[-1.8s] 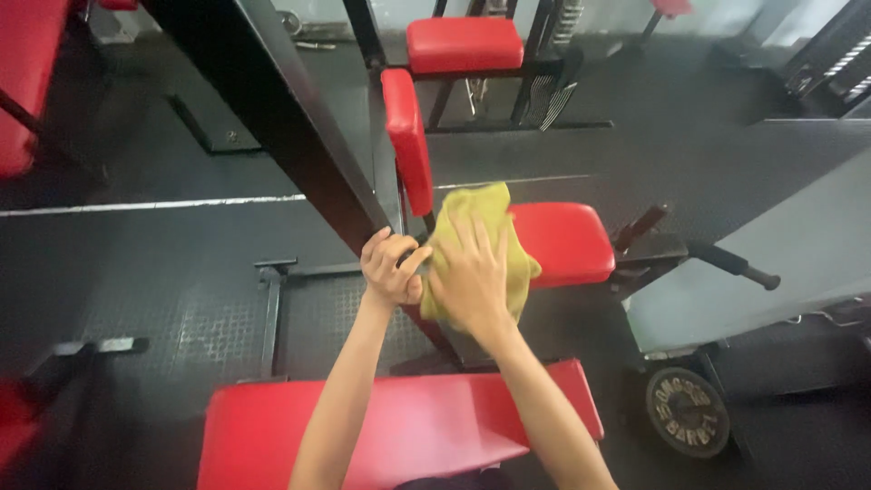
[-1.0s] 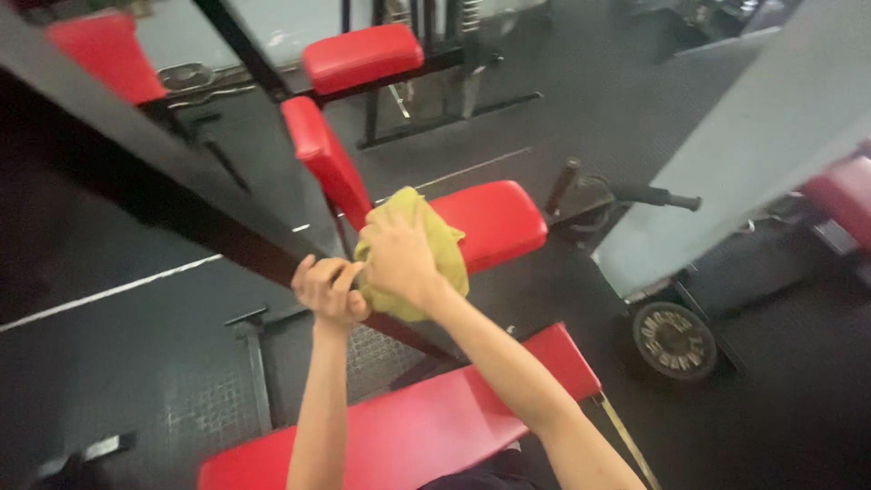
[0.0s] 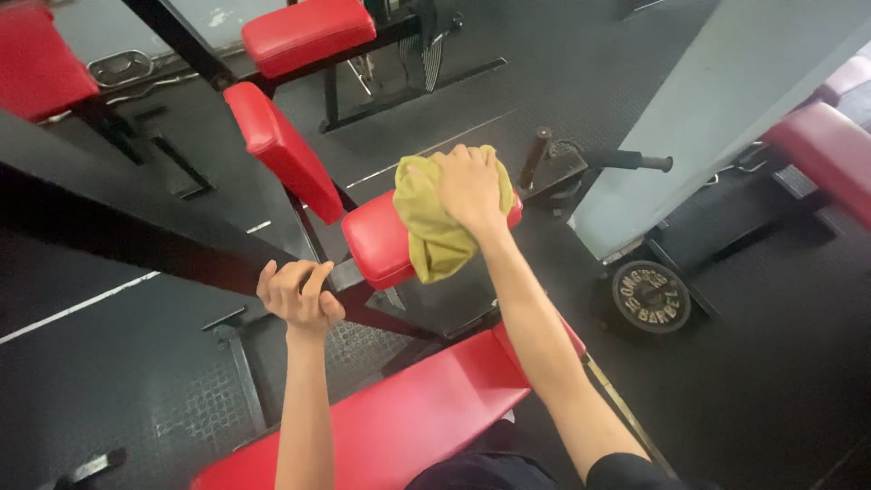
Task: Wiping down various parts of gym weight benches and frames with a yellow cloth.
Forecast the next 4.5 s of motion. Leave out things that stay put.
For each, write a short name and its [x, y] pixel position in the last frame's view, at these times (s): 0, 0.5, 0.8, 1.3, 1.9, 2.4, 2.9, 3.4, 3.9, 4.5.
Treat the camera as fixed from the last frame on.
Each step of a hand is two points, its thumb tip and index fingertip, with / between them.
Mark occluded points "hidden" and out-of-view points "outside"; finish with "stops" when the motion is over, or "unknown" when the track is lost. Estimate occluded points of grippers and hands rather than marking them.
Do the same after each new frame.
yellow cloth: [446, 211] [457, 222] [453, 209] [449, 242] [434, 237] [429, 239] [430, 232] [460, 235] [394, 245] [416, 235]
left hand: [330, 297]/[331, 263] [324, 301]/[325, 277] [327, 289]/[327, 269] [384, 243]/[391, 229] [397, 256]/[377, 220] [398, 260]/[382, 217] [400, 265]/[386, 218] [383, 284]/[378, 218] [361, 267]/[359, 223] [379, 255]/[365, 215]
right hand: [432, 179]/[439, 167] [431, 198]/[447, 163] [441, 166]/[449, 160] [434, 248]/[439, 207] [393, 198]/[413, 201] [403, 213]/[406, 217] [398, 220]/[402, 202] [448, 202]/[460, 185] [358, 242]/[356, 229] [387, 215]/[387, 208]

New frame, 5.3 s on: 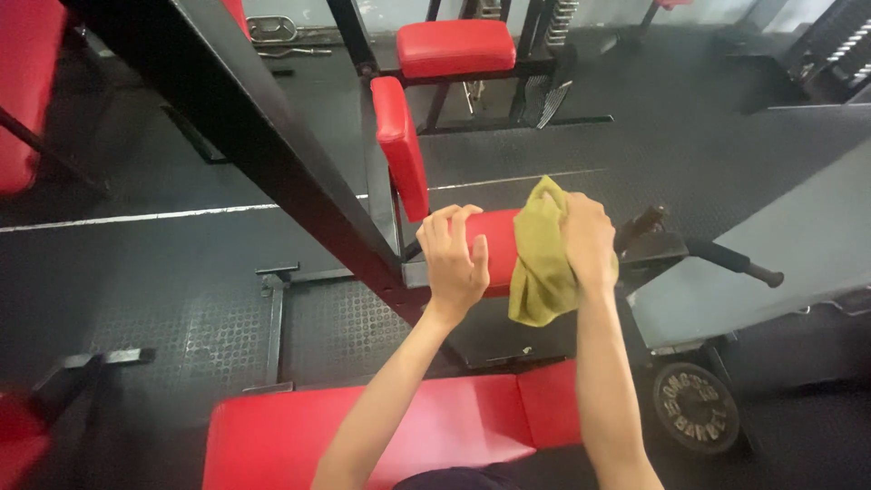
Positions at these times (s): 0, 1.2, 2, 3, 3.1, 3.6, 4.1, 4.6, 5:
yellow cloth: [553, 253] [525, 236] [573, 262] [566, 273] [576, 259] [569, 266] [580, 265] [581, 275] [584, 256]
left hand: [482, 235]/[481, 212] [487, 229]/[487, 233] [494, 229]/[496, 230] [493, 226]/[503, 227] [493, 226]/[503, 225] [499, 237]/[504, 237] [510, 241]/[510, 236] [506, 235]/[506, 228] [513, 236]/[509, 223]
right hand: [561, 210]/[560, 205] [486, 249]/[500, 210] [519, 255]/[568, 223] [505, 284]/[526, 248] [515, 256]/[543, 218] [527, 235]/[556, 208] [564, 235]/[584, 212] [564, 275]/[579, 237] [574, 213]/[587, 202]

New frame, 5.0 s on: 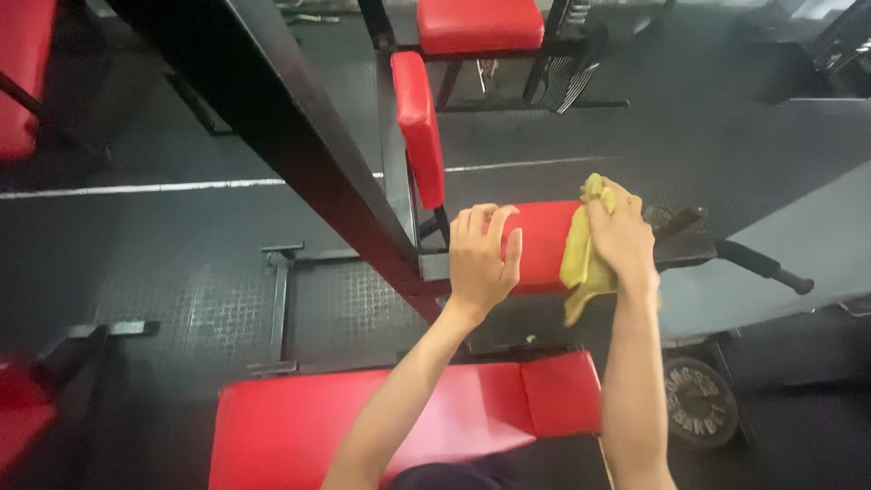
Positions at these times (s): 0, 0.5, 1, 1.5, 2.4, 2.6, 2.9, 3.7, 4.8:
yellow cloth: [593, 249] [607, 278] [616, 267] [636, 377] outside outside outside outside [774, 263]
left hand: [520, 229]/[516, 213] [528, 229]/[525, 216] [529, 238]/[524, 221] [547, 284]/[554, 279] outside outside outside [787, 471]/[816, 462] [703, 260]/[708, 253]
right hand: [586, 202]/[600, 190] [605, 271]/[626, 226] [607, 212]/[617, 185] [649, 375]/[682, 336] outside outside outside outside [816, 236]/[799, 241]

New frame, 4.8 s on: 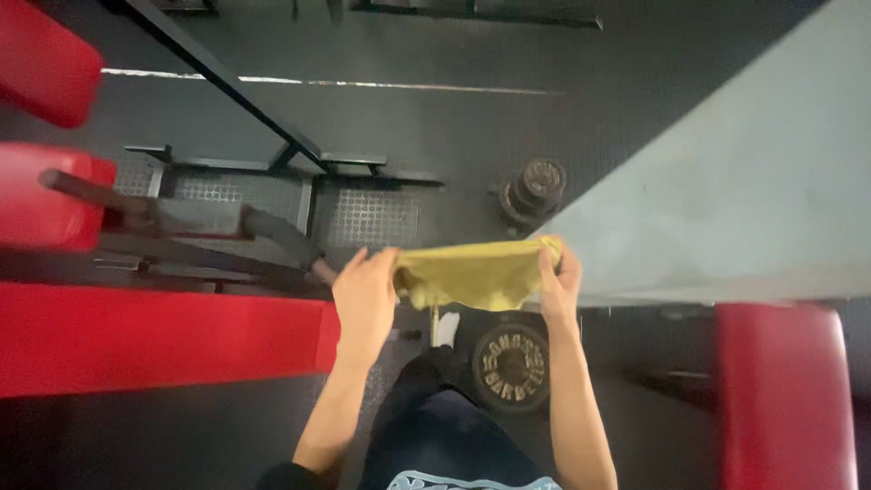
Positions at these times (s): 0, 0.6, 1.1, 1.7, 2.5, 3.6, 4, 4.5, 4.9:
yellow cloth: [476, 272] [486, 166] [429, 93] [244, 40] outside outside outside outside outside
left hand: [386, 265]/[395, 255] [401, 195]/[411, 172] [378, 144]/[376, 126] [207, 136]/[193, 113] outside outside outside outside outside
right hand: [538, 241]/[530, 242] [554, 113]/[554, 113] [470, 26]/[467, 25] outside outside outside outside outside outside

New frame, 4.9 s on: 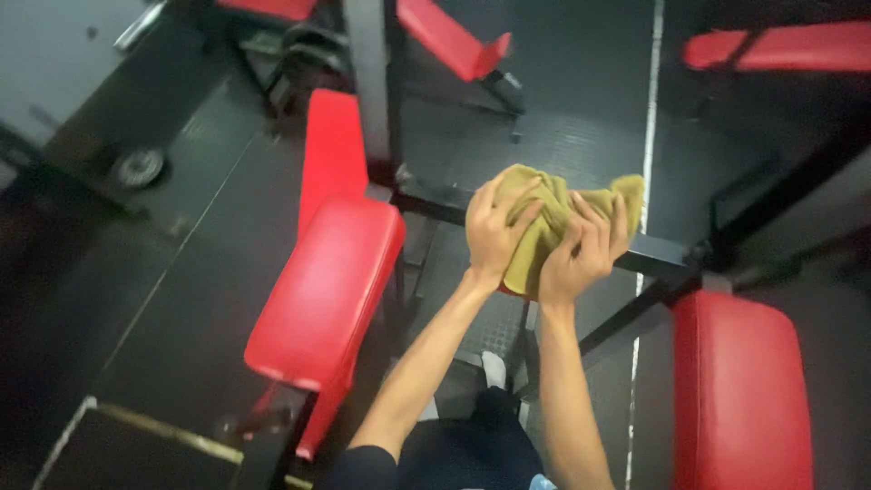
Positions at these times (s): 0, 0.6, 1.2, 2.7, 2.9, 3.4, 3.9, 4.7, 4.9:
yellow cloth: [547, 225] [547, 230] [552, 228] [541, 272] [539, 272] [536, 280] [575, 298] [647, 247] [639, 241]
left hand: [546, 204]/[532, 186] [547, 234]/[529, 176] [535, 226]/[506, 177] [520, 284]/[513, 258] [527, 284]/[503, 252] [521, 295]/[492, 256] [551, 352]/[544, 298] [661, 160]/[640, 143] [648, 164]/[613, 163]
right hand: [580, 215]/[563, 214] [580, 209]/[573, 205] [567, 222]/[587, 195] [542, 280]/[577, 267] [532, 283]/[584, 271] [536, 292]/[577, 279] [548, 309]/[600, 284] [623, 207]/[638, 214] [625, 211]/[631, 218]

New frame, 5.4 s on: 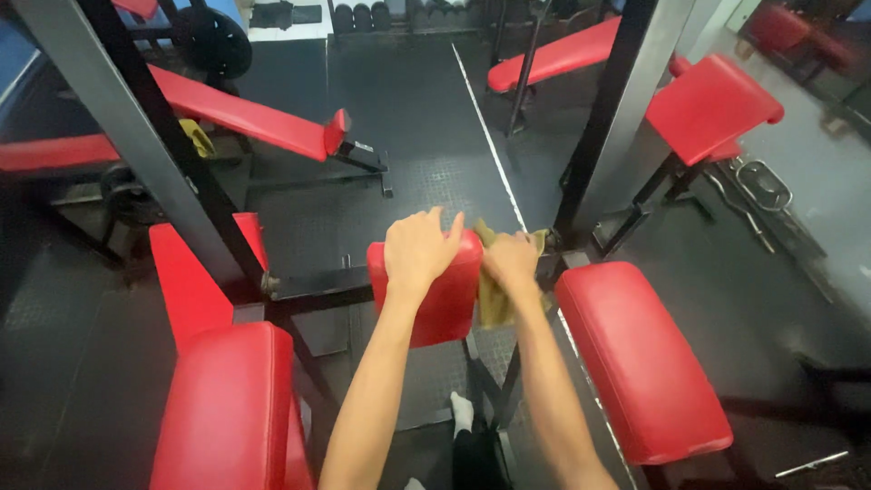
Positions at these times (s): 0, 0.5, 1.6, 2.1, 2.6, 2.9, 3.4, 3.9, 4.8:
yellow cloth: [506, 276] [501, 267] [504, 256] [504, 271] [494, 261] [364, 284] [298, 293] stops
left hand: [461, 217]/[438, 217] [455, 217]/[438, 217] [453, 210]/[439, 208] [451, 212]/[440, 209] [466, 297]/[469, 271] [382, 294]/[370, 269] [339, 253]/[335, 260] [336, 250]/[334, 256] [329, 253]/[330, 259]
right hand: [475, 250]/[495, 251] [476, 254]/[484, 246] [475, 255]/[481, 241] [471, 240]/[487, 248] [499, 257]/[490, 242] [434, 264]/[381, 266] [374, 242]/[404, 240] [394, 230]/[390, 231] [422, 234]/[417, 240]

